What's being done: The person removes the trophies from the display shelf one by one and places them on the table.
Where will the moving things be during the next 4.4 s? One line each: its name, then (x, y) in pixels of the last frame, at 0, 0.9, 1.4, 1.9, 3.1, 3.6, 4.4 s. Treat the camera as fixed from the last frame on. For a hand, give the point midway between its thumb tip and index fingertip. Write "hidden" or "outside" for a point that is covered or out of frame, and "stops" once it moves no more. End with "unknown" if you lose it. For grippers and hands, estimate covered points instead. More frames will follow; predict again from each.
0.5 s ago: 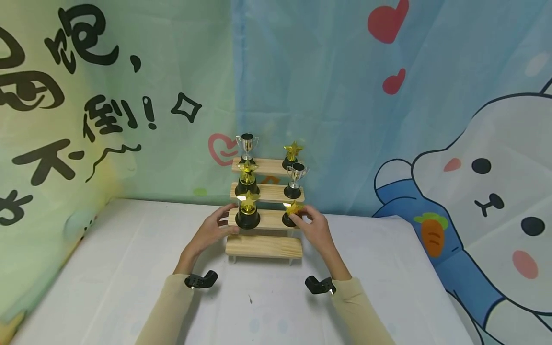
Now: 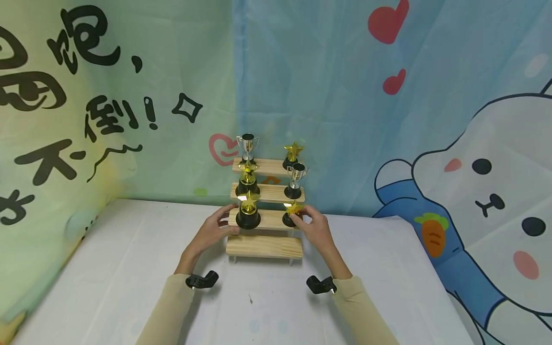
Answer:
small gold star trophy: (292, 214) (293, 215) (293, 217) (291, 221) (264, 246) (248, 258) (238, 278)
right hand: (302, 211) (304, 212) (304, 213) (303, 219) (276, 240) (259, 254) (250, 272)

